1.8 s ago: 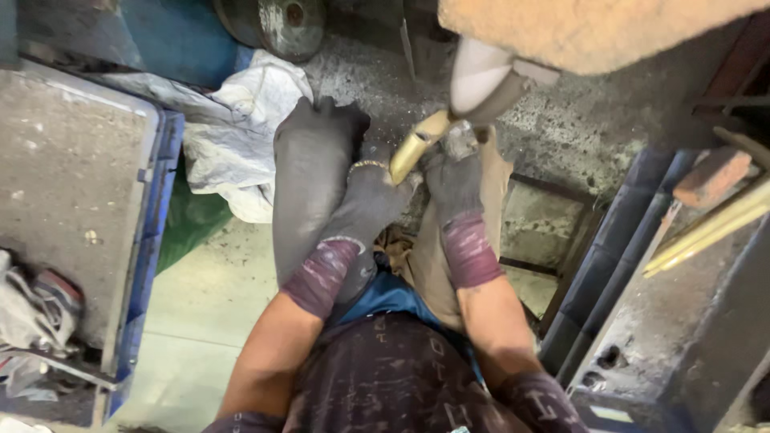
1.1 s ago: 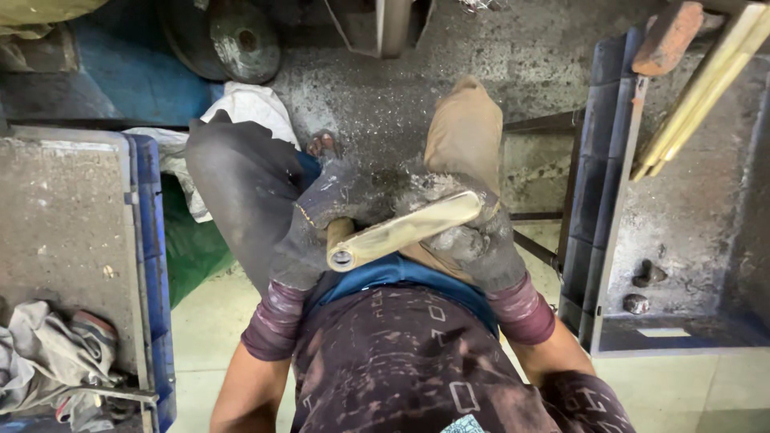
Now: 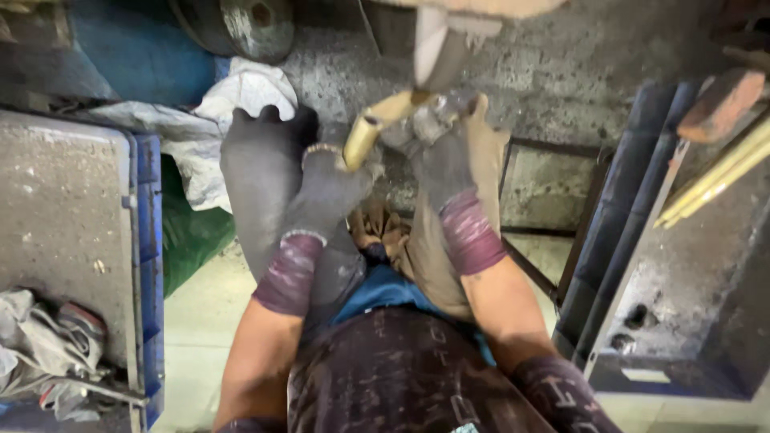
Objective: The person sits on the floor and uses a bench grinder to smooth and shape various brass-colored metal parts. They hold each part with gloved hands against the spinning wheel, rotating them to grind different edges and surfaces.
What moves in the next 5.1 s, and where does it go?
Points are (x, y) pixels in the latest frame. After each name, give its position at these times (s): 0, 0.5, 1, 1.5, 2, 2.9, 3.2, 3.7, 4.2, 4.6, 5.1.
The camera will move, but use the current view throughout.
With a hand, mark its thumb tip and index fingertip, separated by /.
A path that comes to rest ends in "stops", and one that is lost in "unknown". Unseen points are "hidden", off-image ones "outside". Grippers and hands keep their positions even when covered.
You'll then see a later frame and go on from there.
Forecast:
L-shaped brass faucet spout: (385, 113) (384, 108) (386, 107) (388, 99) (414, 283) (388, 193) (392, 162) (378, 153) (392, 147) (402, 182) (431, 208)
reddish-brown polishing compound bar: (721, 106) (721, 106) (721, 106) (721, 106) (721, 106) (737, 100) (661, 164) (423, 166) (691, 175) (726, 107) (714, 132)
left hand: (379, 160)/(356, 164) (374, 161)/(349, 152) (367, 156)/(351, 140) (374, 149)/(361, 140) (351, 269)/(339, 232) (360, 213)/(346, 185) (365, 189)/(347, 164) (364, 185)/(346, 159) (366, 184)/(354, 169) (375, 205)/(370, 187) (388, 220)/(378, 183)
right hand: (429, 105)/(424, 99) (396, 135)/(403, 117) (389, 129)/(409, 102) (386, 118)/(402, 98) (478, 290)/(458, 242) (720, 122)/(741, 122) (696, 159)/(691, 152) (430, 167)/(457, 164) (687, 177)/(705, 151) (701, 108)/(734, 110) (509, 214)/(494, 177)

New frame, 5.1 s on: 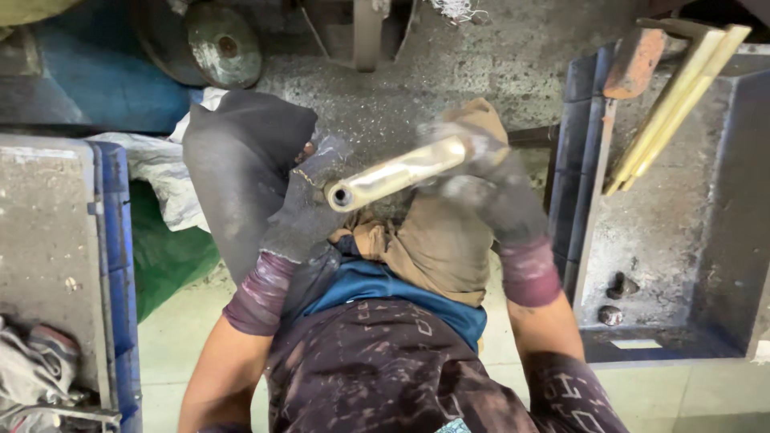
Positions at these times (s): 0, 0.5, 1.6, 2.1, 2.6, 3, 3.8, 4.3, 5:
L-shaped brass faucet spout: (397, 174) (369, 120) (354, 111) (352, 96) (386, 206) (403, 278) (363, 125) (350, 106) (355, 107)
left hand: (361, 196)/(348, 161) (345, 167)/(336, 145) (343, 160)/(333, 147) (333, 147)/(322, 139) (354, 229)/(336, 198) (360, 271)/(349, 235) (323, 171)/(302, 148) (319, 159)/(303, 137) (325, 157)/(326, 139)
right hand: (464, 161)/(448, 131) (407, 127)/(397, 108) (385, 130)/(387, 124) (383, 111)/(389, 110) (417, 213)/(411, 188) (434, 288)/(448, 240) (395, 144)/(394, 125) (399, 139)/(404, 133) (393, 125)/(394, 107)

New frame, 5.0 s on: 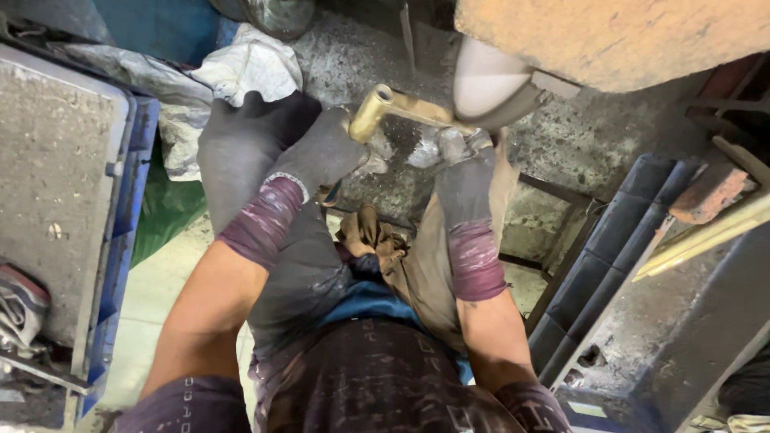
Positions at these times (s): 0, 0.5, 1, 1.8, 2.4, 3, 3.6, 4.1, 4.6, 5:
L-shaped brass faucet spout: (411, 108) (408, 113) (426, 232) (407, 257) (436, 152) (399, 122) (418, 125) (429, 132) (449, 124) (447, 121)
reddish-brown polishing compound bar: (709, 192) (709, 192) (709, 192) (709, 192) (714, 195) (431, 148) (753, 169) (706, 145) stops
left hand: (367, 153)/(369, 132) (362, 155)/(358, 146) (370, 234)/(379, 196) (371, 269)/(372, 237) (412, 185)/(400, 161) (395, 163)/(378, 144) (401, 167)/(393, 152) (410, 173)/(407, 159) (426, 169)/(412, 139) (423, 166)/(405, 139)
right hand: (447, 138)/(455, 121) (439, 142)/(448, 145) (461, 242)/(466, 217) (588, 262)/(584, 243) (701, 195)/(692, 166) (447, 174)/(447, 174) (710, 164)/(738, 164) (691, 278)/(734, 271) (606, 373)/(623, 358) (569, 350)/(587, 339)

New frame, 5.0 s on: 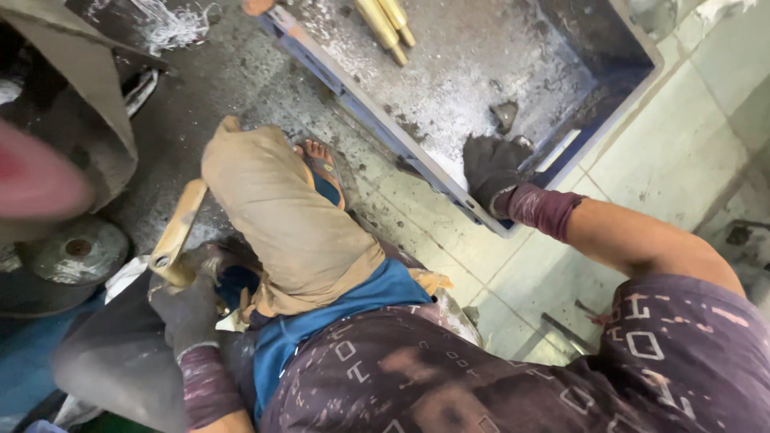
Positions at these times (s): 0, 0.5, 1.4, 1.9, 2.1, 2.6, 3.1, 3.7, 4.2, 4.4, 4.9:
L-shaped brass faucet spout: (178, 226) (171, 227) (140, 240) (116, 275) (89, 316) (123, 270) (207, 236) (228, 212) (183, 242) (190, 233) (192, 227)
left hand: (213, 263)/(185, 268) (211, 254)/(194, 248) (188, 267)/(157, 261) (176, 289)/(115, 300) (159, 333)/(139, 330) (188, 350)/(139, 343) (236, 310)/(192, 284) (154, 303)/(122, 276) (122, 275)/(111, 249) (142, 255)/(142, 234) (144, 256)/(154, 239)
right hand: (476, 170)/(473, 147) (499, 146)/(469, 113) (468, 198)/(464, 155) (435, 149)/(416, 134) (279, 223)/(276, 217) (259, 282)/(235, 249) (299, 199)/(281, 206) (283, 243)/(258, 210) (273, 275)/(259, 256) (276, 276)/(272, 266) (274, 275)/(266, 263)

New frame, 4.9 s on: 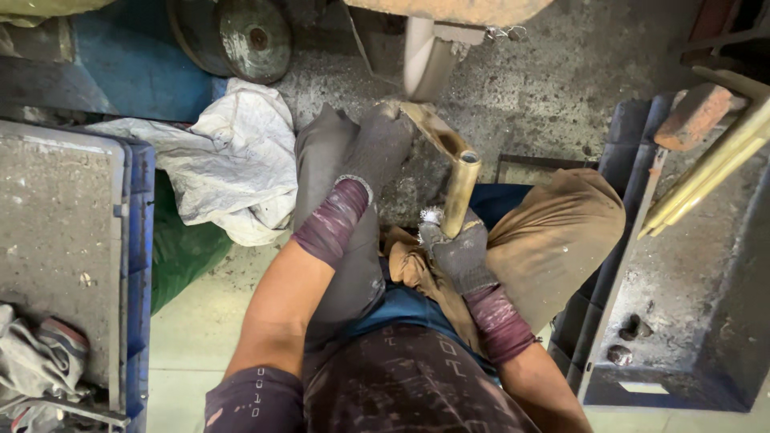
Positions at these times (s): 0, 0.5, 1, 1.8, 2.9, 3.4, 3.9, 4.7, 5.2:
L-shaped brass faucet spout: (448, 142) (440, 137) (434, 135) (451, 140) (456, 146) (445, 141) (430, 128) (482, 297) (489, 290)
left hand: (412, 118)/(423, 115) (405, 118)/(418, 118) (398, 122)/(414, 121) (410, 122)/(420, 122) (411, 128)/(408, 129) (399, 121)/(403, 116) (390, 124)/(397, 125) (482, 266)/(502, 226) (525, 283)/(552, 239)
right hand: (426, 225)/(433, 213) (428, 226)/(434, 215) (429, 224)/(432, 214) (432, 229)/(432, 218) (425, 231)/(427, 222) (431, 233)/(427, 222) (413, 220)/(416, 211) (446, 292)/(440, 247) (439, 292)/(427, 269)

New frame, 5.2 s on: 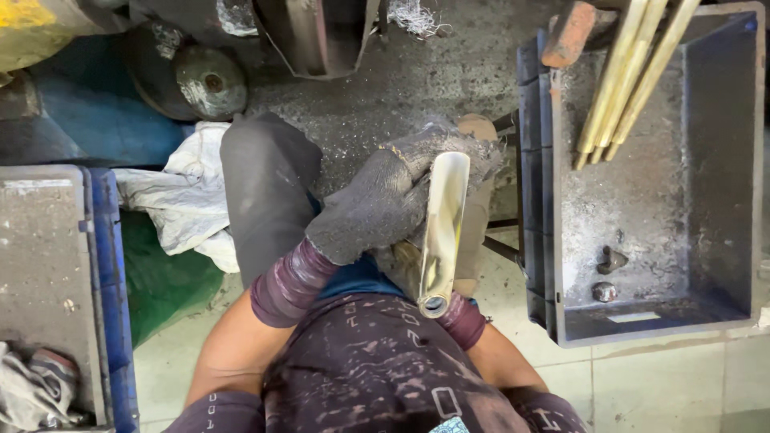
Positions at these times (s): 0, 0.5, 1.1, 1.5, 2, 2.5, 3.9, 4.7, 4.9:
L-shaped brass faucet spout: (443, 232) (439, 218) (414, 202) (378, 161) (366, 116) (367, 110) (368, 74) stops
left hand: (439, 189)/(455, 141) (372, 159)/(392, 136) (342, 225)/(341, 193) (330, 192)/(328, 160) (338, 146)/(314, 115) (329, 140)/(313, 110) (303, 81)/(291, 69) (303, 75)/(304, 54) (303, 90)/(298, 80)
right hand: (411, 259)/(398, 241) (406, 247)/(398, 226) (410, 195)/(406, 168) (377, 154)/(374, 134) (366, 150)/(362, 143) (366, 150)/(365, 142) (362, 124)/(369, 126) (365, 123)/(373, 127) (368, 118)/(374, 120)

